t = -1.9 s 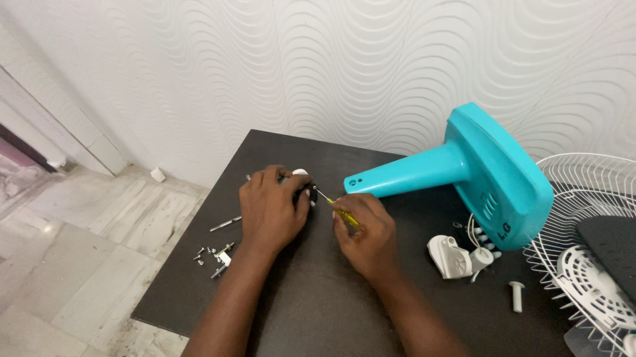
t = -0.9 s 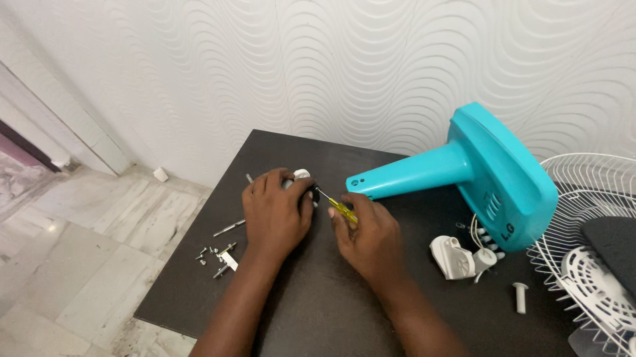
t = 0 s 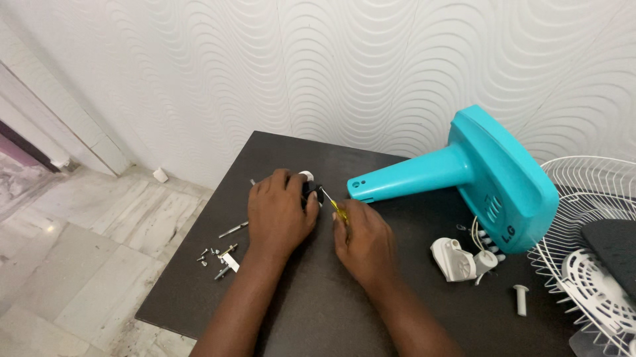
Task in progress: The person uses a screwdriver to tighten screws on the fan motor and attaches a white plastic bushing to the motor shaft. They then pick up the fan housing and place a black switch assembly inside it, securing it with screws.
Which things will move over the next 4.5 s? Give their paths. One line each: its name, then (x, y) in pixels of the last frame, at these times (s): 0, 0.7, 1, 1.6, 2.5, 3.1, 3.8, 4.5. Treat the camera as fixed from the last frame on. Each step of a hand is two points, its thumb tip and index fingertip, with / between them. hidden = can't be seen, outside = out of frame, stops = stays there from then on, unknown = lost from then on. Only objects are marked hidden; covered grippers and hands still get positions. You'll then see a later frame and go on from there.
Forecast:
right hand: (336, 216)/(341, 205) (334, 206)/(346, 206) (334, 212)/(347, 216) (337, 206)/(340, 209) (340, 206)/(332, 218) (337, 216)/(346, 210) (347, 205)/(339, 214) (343, 214)/(344, 199)

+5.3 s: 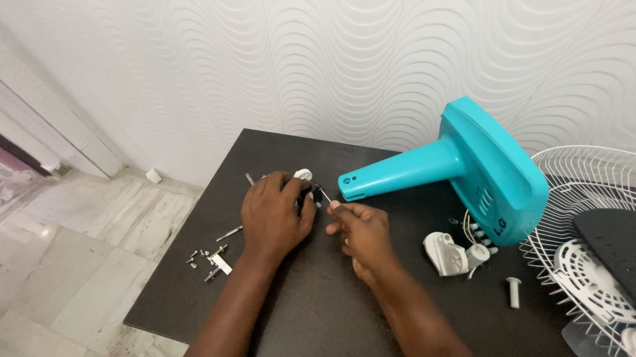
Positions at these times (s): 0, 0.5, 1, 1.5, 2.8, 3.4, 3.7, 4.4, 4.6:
yellow-handled screwdriver: (330, 202) (332, 206) (331, 202) (341, 216) (338, 216) (325, 205) (327, 214) (331, 207) (332, 207)
left hand: (308, 196)/(302, 184) (309, 193)/(303, 181) (308, 194)/(302, 181) (310, 194)/(305, 183) (309, 194)/(304, 183) (307, 188)/(301, 183) (294, 180)/(293, 178) (303, 189)/(299, 180) (298, 185)/(292, 177)
right hand: (333, 206)/(328, 211) (336, 203)/(325, 209) (331, 209)/(336, 197) (339, 202)/(328, 210) (340, 203)/(328, 208) (321, 211)/(321, 222) (317, 219)/(330, 230) (318, 224)/(323, 188) (318, 225)/(322, 187)

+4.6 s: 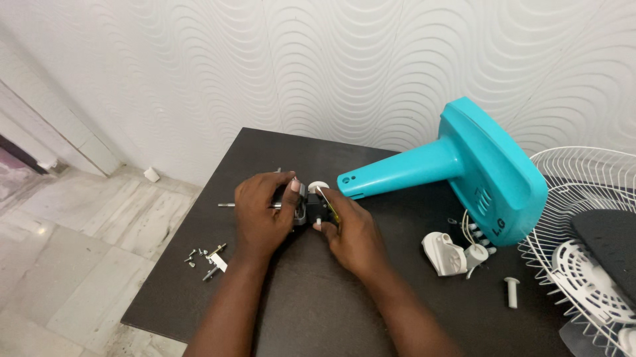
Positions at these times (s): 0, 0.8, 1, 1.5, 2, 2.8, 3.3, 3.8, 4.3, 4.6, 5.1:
yellow-handled screwdriver: (331, 207) (335, 209) (334, 210) (335, 212) (333, 212) (338, 213) (338, 211) (343, 208) stops
metal fan motor: (288, 203) (286, 196) (285, 192) (284, 190) (281, 192) (281, 192) (283, 191) stops
left hand: (298, 185)/(292, 176) (287, 180)/(282, 171) (287, 178)/(282, 167) (293, 194)/(277, 165) (292, 206)/(266, 171) (293, 213)/(276, 180) (295, 213)/(287, 193) (300, 216)/(290, 195) (297, 216)/(291, 196) (299, 216)/(292, 197) (304, 214)/(298, 193)
right hand: (317, 225)/(321, 187) (314, 217)/(323, 181) (315, 220)/(322, 183) (314, 219)/(321, 184) (313, 220)/(321, 184) (313, 218)/(324, 188) (310, 216)/(322, 184) (310, 224)/(325, 194) (307, 224)/(325, 194) (310, 218)/(330, 188) (332, 207)/(340, 199)

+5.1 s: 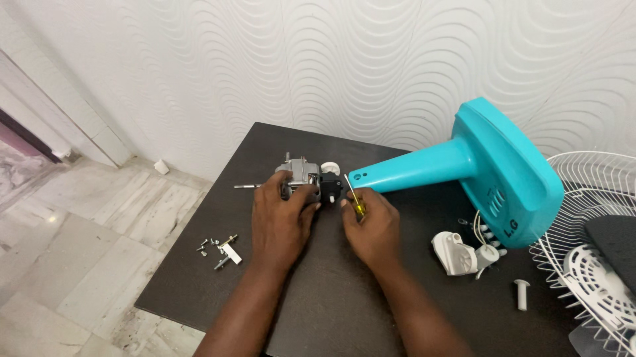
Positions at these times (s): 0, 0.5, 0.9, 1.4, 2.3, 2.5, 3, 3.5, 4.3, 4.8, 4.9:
yellow-handled screwdriver: (357, 203) (349, 205) (353, 207) (354, 206) (371, 213) (371, 216) (372, 220) (378, 230) stops
white plastic bushing: (522, 295) (522, 295) (522, 295) (522, 295) (522, 295) (522, 295) (522, 295) (522, 295) (505, 298) (418, 274) (407, 255)
left hand: (316, 207)/(311, 187) (322, 208)/(319, 188) (322, 210)/(320, 191) (326, 214)/(324, 195) (353, 239)/(354, 230) (354, 238)/(351, 230) (361, 222)/(356, 211) (385, 248)/(386, 239) (382, 242)/(384, 231) (377, 231)/(374, 224) (373, 223)/(370, 217)
right hand: (344, 202)/(352, 194) (347, 213)/(354, 204) (349, 213)/(356, 203) (349, 208)/(355, 202) (363, 218)/(365, 195) (363, 226)/(364, 195) (365, 258)/(369, 214) (411, 284)/(417, 257) (499, 301)/(507, 304) (413, 283)/(420, 277) (403, 265)/(412, 262)

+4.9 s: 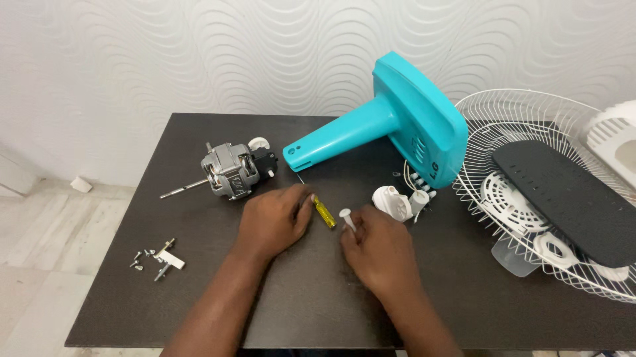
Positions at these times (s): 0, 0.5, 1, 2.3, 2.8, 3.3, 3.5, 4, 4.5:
white plastic bushing: (349, 219) (281, 169) (279, 172) (274, 170) (273, 170) (277, 174) (277, 173) (270, 184) (276, 180)
left hand: (312, 197)/(308, 192) (253, 164)/(245, 156) (246, 159)/(218, 139) (247, 160)/(215, 149) stops
right hand: (347, 230)/(355, 225) (279, 174)/(280, 160) (281, 185)/(283, 170) (275, 177)/(284, 174) (275, 177)/(291, 187) (271, 187)/(289, 182) (274, 185)/(285, 175) (273, 196)/(285, 178) (277, 192)/(285, 180)

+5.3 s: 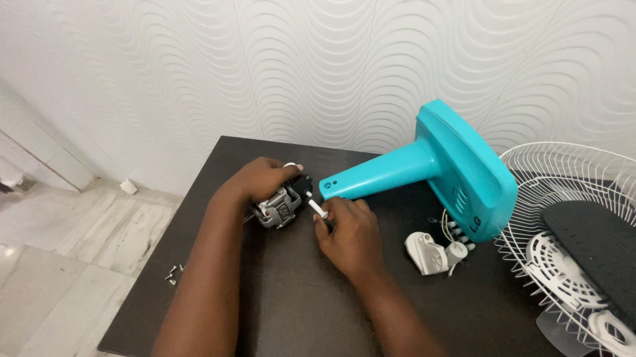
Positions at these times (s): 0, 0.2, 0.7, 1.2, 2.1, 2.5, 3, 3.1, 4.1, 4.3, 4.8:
white plastic bushing: (318, 209) (317, 206) (318, 200) (318, 196) (316, 194) (314, 193) (318, 196) stops
left hand: (298, 167)/(289, 176) (287, 165)/(285, 182) (279, 165)/(284, 187) (287, 163)/(286, 190) (291, 166)/(288, 194) stops
right hand: (317, 217)/(325, 211) (317, 216)/(324, 206) (320, 208)/(326, 201) (317, 204)/(324, 192) (318, 205)/(321, 183) (316, 199)/(319, 181) (314, 212)/(321, 179) (313, 207)/(328, 176) stops

